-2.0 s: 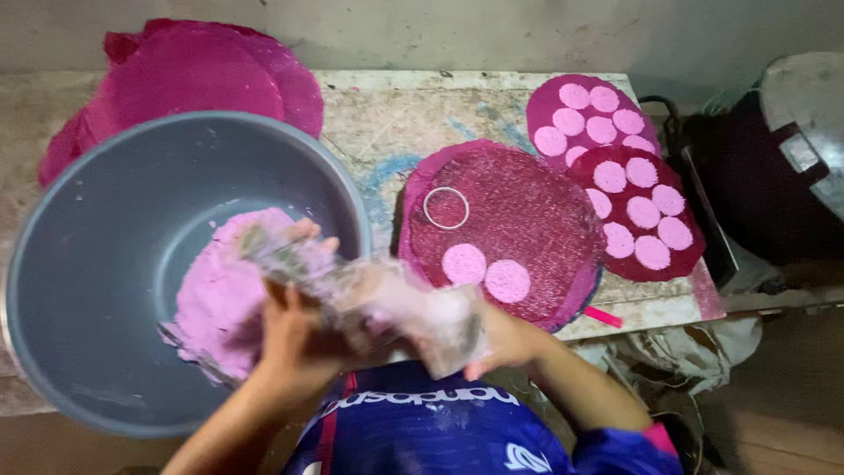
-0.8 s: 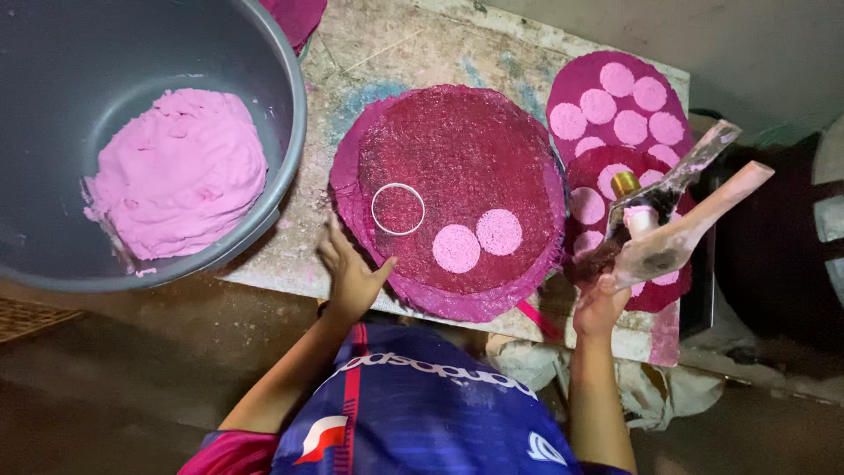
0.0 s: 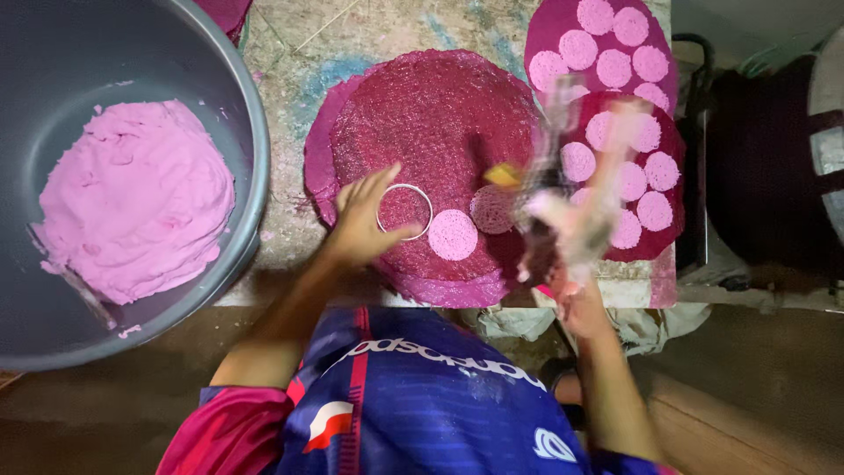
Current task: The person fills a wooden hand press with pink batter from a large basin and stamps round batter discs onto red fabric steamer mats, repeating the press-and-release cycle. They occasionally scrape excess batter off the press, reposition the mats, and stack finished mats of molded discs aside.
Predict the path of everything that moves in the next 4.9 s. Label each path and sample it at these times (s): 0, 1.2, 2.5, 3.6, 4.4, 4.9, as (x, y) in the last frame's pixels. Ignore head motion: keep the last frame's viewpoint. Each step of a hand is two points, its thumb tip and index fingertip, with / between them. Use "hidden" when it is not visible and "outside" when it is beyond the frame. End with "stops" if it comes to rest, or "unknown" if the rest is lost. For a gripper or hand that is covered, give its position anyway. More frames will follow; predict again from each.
wooden hand press with brass nozzle: (564, 214) (436, 176) (423, 173) (601, 212) (440, 207) (412, 184)
white ring mold: (404, 211) (400, 212) (400, 212) (390, 177) hidden hidden
left hand: (420, 226)/(399, 155) (334, 108)/(348, 107) (328, 89)/(369, 98) (377, 212)/(372, 190) (320, 103)/(368, 111) (305, 111)/(331, 132)
right hand: (578, 283)/(542, 242) (475, 199)/(489, 233) (468, 217)/(455, 214) (618, 272)/(570, 231) (488, 212)/(479, 256) (448, 199)/(472, 240)

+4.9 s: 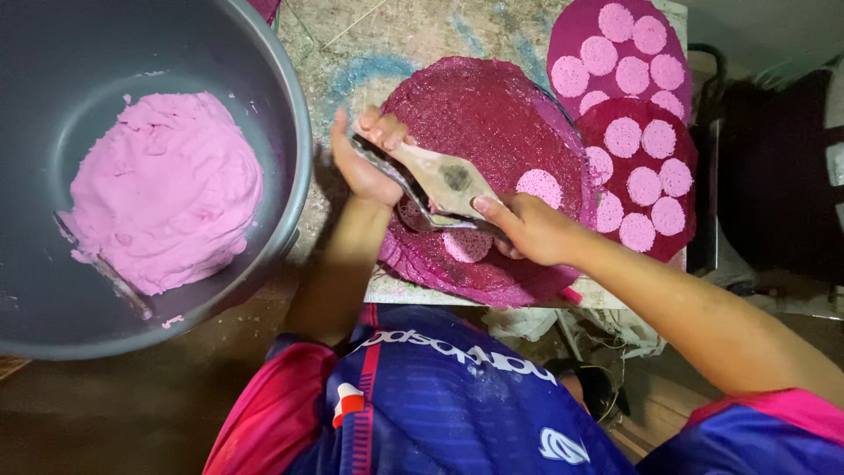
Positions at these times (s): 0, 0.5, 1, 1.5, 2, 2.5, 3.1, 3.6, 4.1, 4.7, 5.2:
wooden hand press with brass nozzle: (442, 185) (429, 164) (438, 159) (429, 157) (581, 196) (496, 320) (412, 371) (41, 216) outside outside outside
white ring mold: hidden (420, 205) (420, 205) (420, 205) (417, 197) (416, 133) stops
flat batter spatula: (112, 277) (112, 277) (112, 277) (112, 277) (112, 277) (112, 277) hidden hidden hidden hidden outside
left hand: (339, 110)/(364, 131) (325, 87)/(353, 114) (336, 89)/(364, 111) (333, 94)/(366, 93) (419, 225)/(412, 147) (505, 322)/(518, 293) (311, 331)/(335, 301) (77, 267)/(94, 231) outside outside outside
right hand: (479, 200)/(497, 240) (462, 189)/(465, 184) (473, 178)/(485, 189) (470, 184)/(473, 194) (601, 248)/(551, 238) (555, 351)/(574, 318) (532, 417)/(535, 375) (85, 118)/outside (144, 206)/(143, 195) (164, 225)/(175, 223) (146, 209)/(144, 202)

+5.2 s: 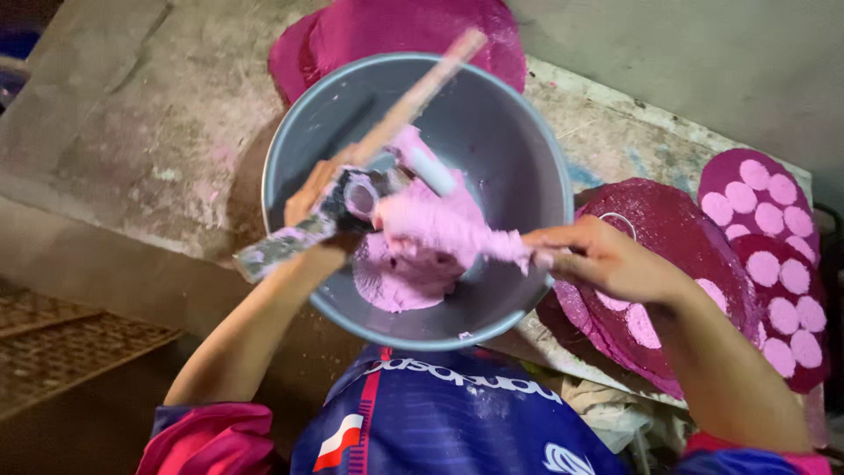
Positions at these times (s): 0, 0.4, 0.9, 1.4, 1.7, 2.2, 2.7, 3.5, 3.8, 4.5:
wooden hand press with brass nozzle: (359, 191) (411, 220) (408, 223) (403, 214) (397, 216) (384, 200) (394, 214) (369, 167) (303, 118) (614, 321)
flat batter spatula: (468, 237) (484, 231) (478, 231) (471, 231) (482, 245) (485, 235) (451, 219) (426, 189) (384, 238) (374, 287)
left hand: (378, 201)/(359, 146) (438, 241)/(444, 201) (429, 239)/(432, 197) (427, 238)/(430, 199) (425, 241)/(429, 195) (407, 213)/(405, 172) (405, 211)/(411, 172) (381, 190)/(358, 143) (328, 134)/(298, 95) (608, 356)/(616, 316)
right hand: (526, 260)/(502, 253) (485, 252)/(484, 240) (481, 265)/(478, 247) (532, 259)/(520, 236) (544, 278)/(516, 241) (555, 271)/(531, 238) (482, 253)/(471, 230) (452, 230)/(446, 208) (430, 272)/(417, 248) (763, 357)/(763, 294)

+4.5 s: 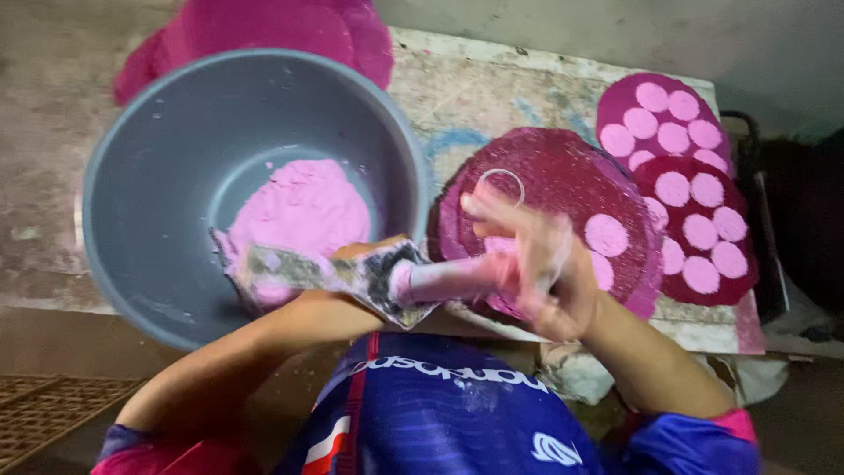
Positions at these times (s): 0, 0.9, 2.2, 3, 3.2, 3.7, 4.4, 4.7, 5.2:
wooden hand press with brass nozzle: (402, 277) (642, 266) (558, 286) (549, 226) (541, 214) (538, 226) (536, 213) (655, 235) (748, 306)
white ring mold: (500, 190) (500, 190) (500, 190) (500, 190) (500, 190) (500, 190) (500, 190) (501, 254) (559, 241)
stack of round red mesh mats: (547, 227) (550, 235) (564, 240) stops
left hand: (424, 312)/(435, 270) (485, 204)/(465, 181) (494, 201)/(544, 172) (477, 167)/(485, 164) (472, 151)/(481, 152) (467, 163)/(480, 160) (479, 156)/(495, 146) (502, 281)/(510, 214) (552, 270)/(568, 205)
right hand: (516, 281)/(515, 217) (647, 368)/(615, 309) (614, 313)/(561, 332) (589, 247)/(589, 287) (580, 240)/(565, 251) (575, 244)/(575, 284) (576, 254)/(560, 251) (704, 294)/(635, 263) (783, 374)/(715, 319)

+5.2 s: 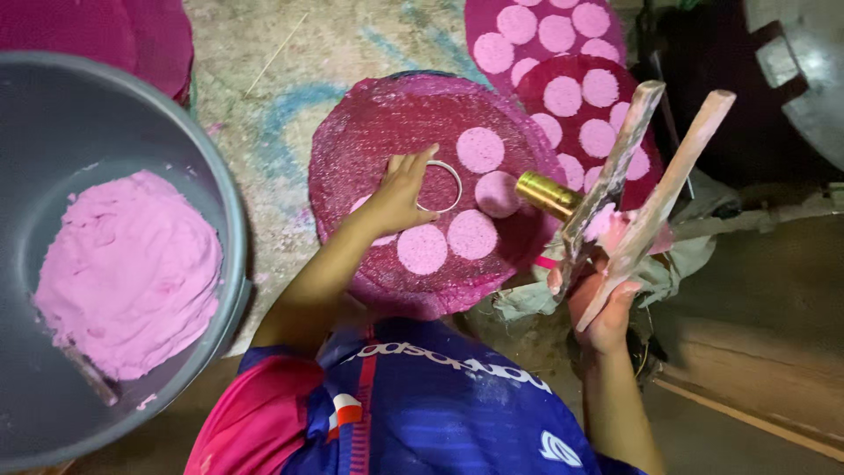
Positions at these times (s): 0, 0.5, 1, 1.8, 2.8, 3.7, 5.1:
wooden hand press with brass nozzle: (613, 222) (519, 202) (456, 164) (450, 162) (507, 136) (357, 352) outside
white ring mold: (435, 186) (451, 193) (451, 193) (451, 193) (449, 188) (373, 146) (373, 146)
flat batter spatula: (84, 369) (84, 369) (84, 369) (84, 369) (84, 369) (84, 369) (38, 298)
left hand: (436, 220)/(433, 144) (419, 137)/(462, 114) (341, 85)/(372, 111) (351, 83)/(375, 105) (442, 189)/(438, 143) (436, 396)/(458, 334) outside
right hand: (645, 290)/(589, 239) (565, 247)/(532, 267) (492, 182)/(504, 215) (486, 179)/(496, 195) (554, 190)/(524, 183) (432, 353)/(447, 301) (101, 333)/(90, 310)

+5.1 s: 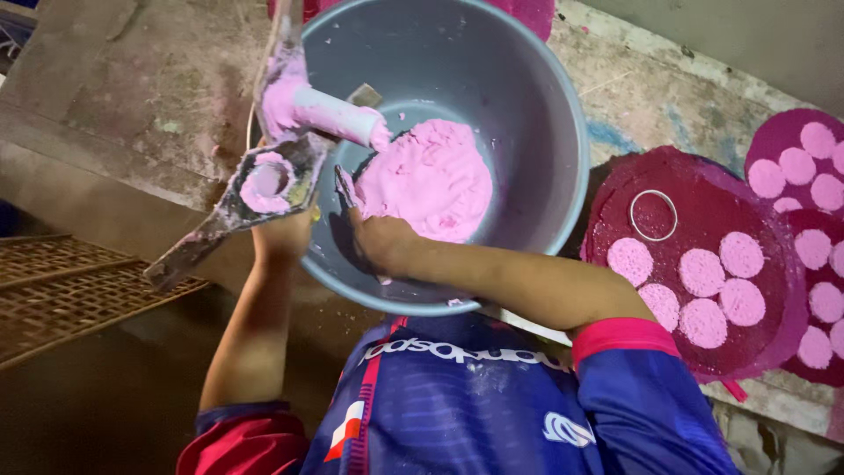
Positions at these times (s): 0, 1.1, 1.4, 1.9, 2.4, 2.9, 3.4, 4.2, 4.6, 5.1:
wooden hand press with brass nozzle: (277, 169) (279, 180) (295, 168) (424, 192) (416, 178) (421, 116) (452, 101) (623, 277) (698, 380) (764, 361)
flat batter spatula: (348, 191) (423, 248) (447, 267) (535, 203) (552, 224) (585, 165) (544, 132) hidden hidden hidden
left hand: (315, 189)/(302, 171) (313, 189)/(301, 169) (326, 179)/(311, 145) (464, 203)/(465, 143) (457, 212)/(459, 141) (463, 137)/(471, 104) (482, 120)/(470, 22) (534, 297)/(553, 287) (668, 386)/(673, 358) (748, 368)/(766, 345)
right hand: (363, 240)/(362, 219) (398, 246)/(405, 247) (476, 286)/(466, 282) (577, 215)/(560, 198) (621, 288)/(603, 245) (614, 238)/(616, 202) (536, 205)/(531, 195) (827, 332)/(817, 211) outside/(809, 466) outside/(757, 369)

